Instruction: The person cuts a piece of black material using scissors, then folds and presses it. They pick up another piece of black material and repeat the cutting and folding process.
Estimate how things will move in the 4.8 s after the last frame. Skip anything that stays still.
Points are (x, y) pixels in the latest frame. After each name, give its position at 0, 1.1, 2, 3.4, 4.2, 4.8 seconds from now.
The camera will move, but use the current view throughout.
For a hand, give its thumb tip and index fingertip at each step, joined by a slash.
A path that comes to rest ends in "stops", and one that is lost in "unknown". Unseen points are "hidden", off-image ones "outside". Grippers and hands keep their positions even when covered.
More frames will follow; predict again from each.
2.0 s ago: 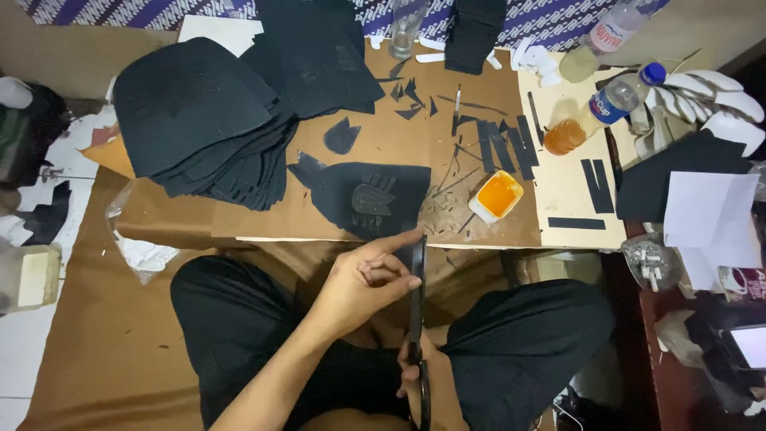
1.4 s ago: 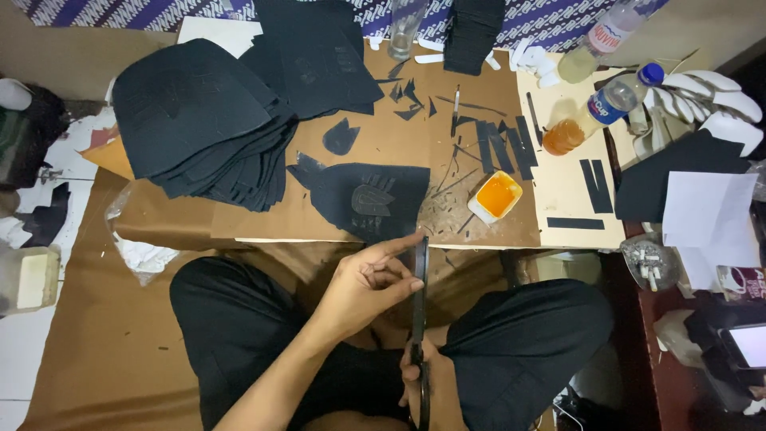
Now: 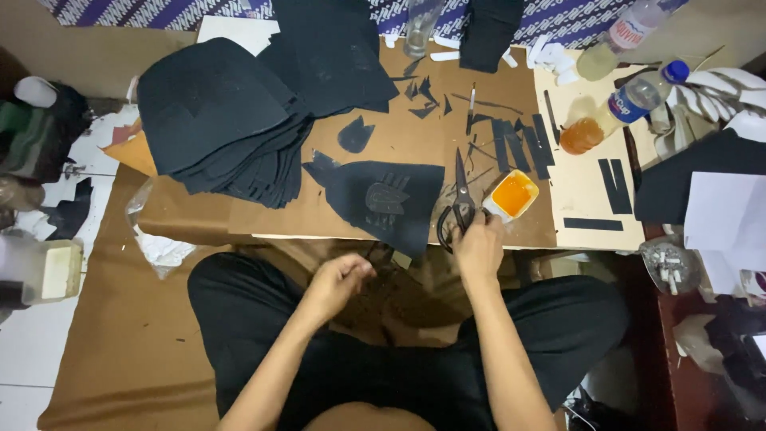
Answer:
black panel with lotus motif: (385, 201) (395, 204) (386, 220) (384, 208) stops
thin black strip: (371, 256) hidden (423, 244) (405, 228) stops
left hand: (367, 269)/(373, 272) (373, 185)/(376, 151) (373, 233)/(342, 208) (387, 278)/(395, 240) (404, 277)/(399, 231) (386, 284)/(384, 266)
right hand: (454, 229)/(476, 218) (430, 291)/(428, 277) (426, 248)/(428, 248) (413, 231)/(412, 224) stops

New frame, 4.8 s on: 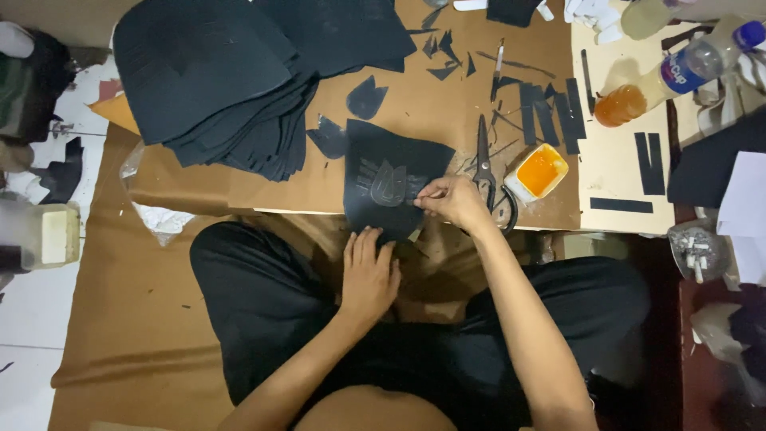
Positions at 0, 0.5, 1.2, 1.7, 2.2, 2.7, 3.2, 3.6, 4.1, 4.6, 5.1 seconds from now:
black-handled metal scissors: (485, 171) (485, 171) (485, 171) (485, 171) (485, 171) (483, 171) (488, 174) (504, 259) (428, 281) (417, 270) (410, 266)
thin black strip: (412, 201) (412, 201) (413, 199) (413, 201) (418, 199) (432, 201) (437, 200) (443, 202) (444, 207) stops
left hand: (393, 260)/(391, 241) (403, 250)/(404, 216) (399, 250)/(403, 214) (403, 246)/(403, 208) (415, 229)/(409, 199) (420, 232)/(412, 198) (406, 232)/(408, 198) (411, 233)/(402, 200) (406, 231)/(404, 201) (407, 228)/(410, 201) (407, 228)/(412, 202)
right hand: (423, 205)/(423, 198) (422, 205)/(422, 198) (422, 203)/(421, 194) (422, 204)/(422, 196) (429, 204)/(428, 197) (469, 201)/(486, 189) (481, 216)/(506, 198) (456, 282)/(479, 269) (418, 287)/(415, 314) (400, 268)/(403, 306) (393, 269)/(398, 306)

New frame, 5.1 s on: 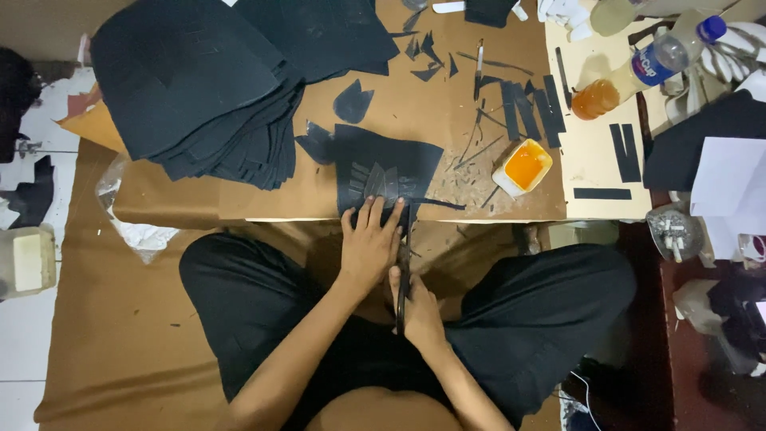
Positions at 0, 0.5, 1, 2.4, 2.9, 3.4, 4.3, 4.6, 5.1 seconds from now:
black-handled metal scissors: (405, 261) (404, 259) (462, 160) (443, 121) stops
thin black strip: (436, 202) (438, 200) (426, 200) (410, 216) (406, 189) stops
left hand: (398, 225)/(402, 199) (399, 224)/(403, 197) (408, 229)/(409, 198) (413, 228)/(409, 218) (391, 194)/(392, 195) (390, 190)/(386, 191) stops
right hand: (389, 265)/(395, 302) (391, 265)/(397, 288) (455, 188)/(481, 175) (409, 218)/(416, 208) (420, 192)/(426, 189) (416, 193)/(415, 186) stops

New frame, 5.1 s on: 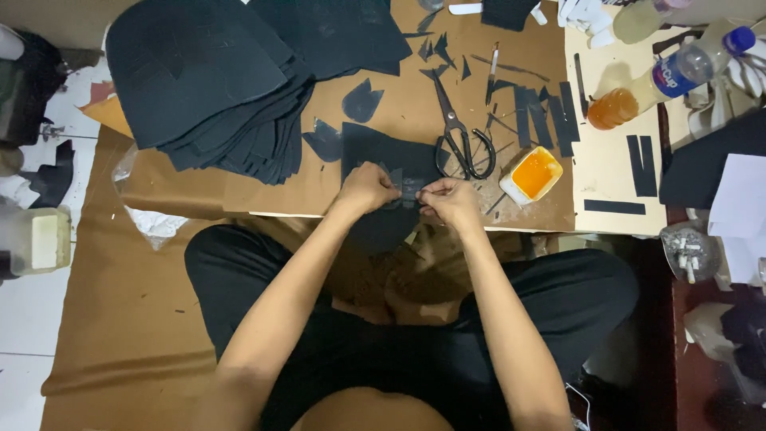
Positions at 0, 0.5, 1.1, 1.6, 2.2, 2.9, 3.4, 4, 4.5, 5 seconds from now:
black-handled metal scissors: (452, 125) (452, 125) (451, 123) (459, 166) (402, 267) (399, 258) (457, 182) (460, 161) stops
black panel with lotus motif: (391, 174) (391, 174) (391, 174) (391, 174) (391, 174) (391, 174) (391, 174) (390, 187) (384, 206) (384, 206)
left hand: (392, 194)/(389, 195) (392, 196)/(390, 196) (396, 190)/(386, 196) (392, 192)/(386, 196) (390, 192)/(382, 198) (397, 188)/(386, 194) (367, 174)/(381, 164) (399, 191)/(373, 165) (376, 173)/(373, 174) (407, 191)/(404, 187)
right hand: (425, 197)/(426, 191) (422, 200)/(424, 195) (461, 162)/(474, 142) (425, 198)/(445, 178) (407, 266)/(388, 300) (385, 258)/(387, 274) (451, 209)/(477, 201) (420, 190)/(440, 195) (413, 188)/(430, 195) (418, 189)/(419, 178)

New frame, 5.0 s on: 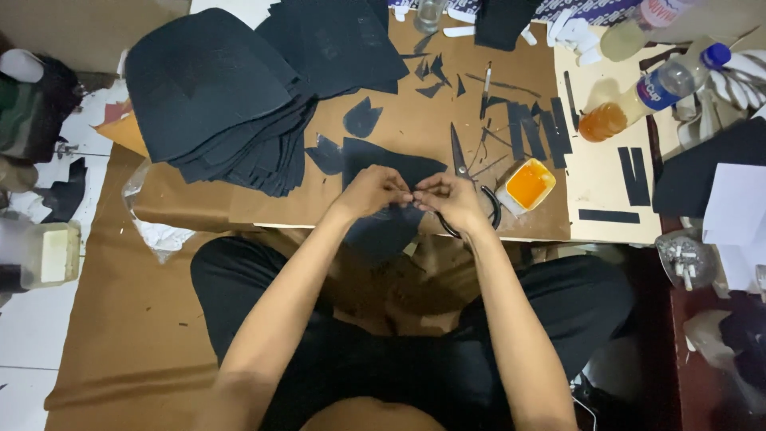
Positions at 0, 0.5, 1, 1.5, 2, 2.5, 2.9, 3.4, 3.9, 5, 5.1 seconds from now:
black-handled metal scissors: (461, 172) (461, 172) (461, 172) (461, 172) (461, 172) (461, 172) (461, 172) (458, 172) (466, 178) (432, 274) (434, 269)
black panel with lotus motif: (390, 213) (390, 213) (390, 213) (390, 213) (390, 213) (390, 213) (390, 213) (384, 178) (384, 182) (388, 202) (389, 204)
thin black strip: (412, 195) (411, 194) (411, 181) (420, 181) (407, 196) (407, 194) (408, 195) (421, 199) stops
left hand: (408, 199)/(406, 195) (401, 197)/(401, 197) (408, 178)/(409, 182) (383, 208)/(390, 203) (386, 212)/(390, 205) (385, 213)/(394, 197) (389, 216)/(402, 198) (390, 218)/(402, 201) (389, 216)/(406, 194) (383, 194)/(376, 168) (383, 208)/(374, 178)
right hand: (419, 197)/(420, 187) (429, 191)/(428, 182) (422, 174)/(428, 164) (431, 183)/(421, 177) (418, 199)/(418, 192) (420, 200)/(417, 193) (420, 199)/(419, 191) (455, 187)/(474, 178) (461, 211)/(481, 204) (426, 287)/(423, 308) (424, 288)/(427, 302)

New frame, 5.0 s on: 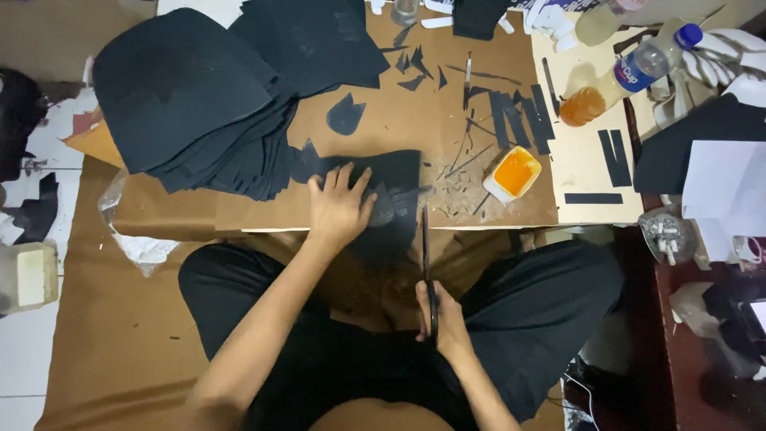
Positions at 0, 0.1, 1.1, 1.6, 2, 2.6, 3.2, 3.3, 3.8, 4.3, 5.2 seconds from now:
black-handled metal scissors: (427, 273) (429, 268) (416, 253) (433, 250) (452, 182) (441, 173) stops
black panel with lotus motif: (381, 204) (381, 205) (375, 195) (372, 193) (372, 195) (364, 200) (364, 203) (367, 210) stops
thin black strip: (409, 194) (409, 194) (417, 197) (424, 190) (424, 190) (421, 188) (432, 181) (410, 204) (408, 221) (395, 210) (372, 189)
left hand: (373, 193)/(365, 167) (374, 207)/(363, 177) (393, 223)/(400, 204) (393, 222)/(399, 203) (405, 218)/(407, 199) (399, 236)/(398, 206) (391, 219)/(389, 203) (405, 211)/(401, 198) (401, 223)/(401, 224) (366, 192)/(366, 196) (371, 193)/(372, 195)
right hand: (421, 285)/(418, 306) (419, 286)/(422, 300) (400, 268)/(421, 289) (431, 283)/(434, 277) (444, 206)/(471, 203) (426, 193)/(427, 183) (429, 186)/(446, 168) (421, 199)/(430, 193) (415, 224)/(422, 215) (450, 93)/(463, 84) unknown

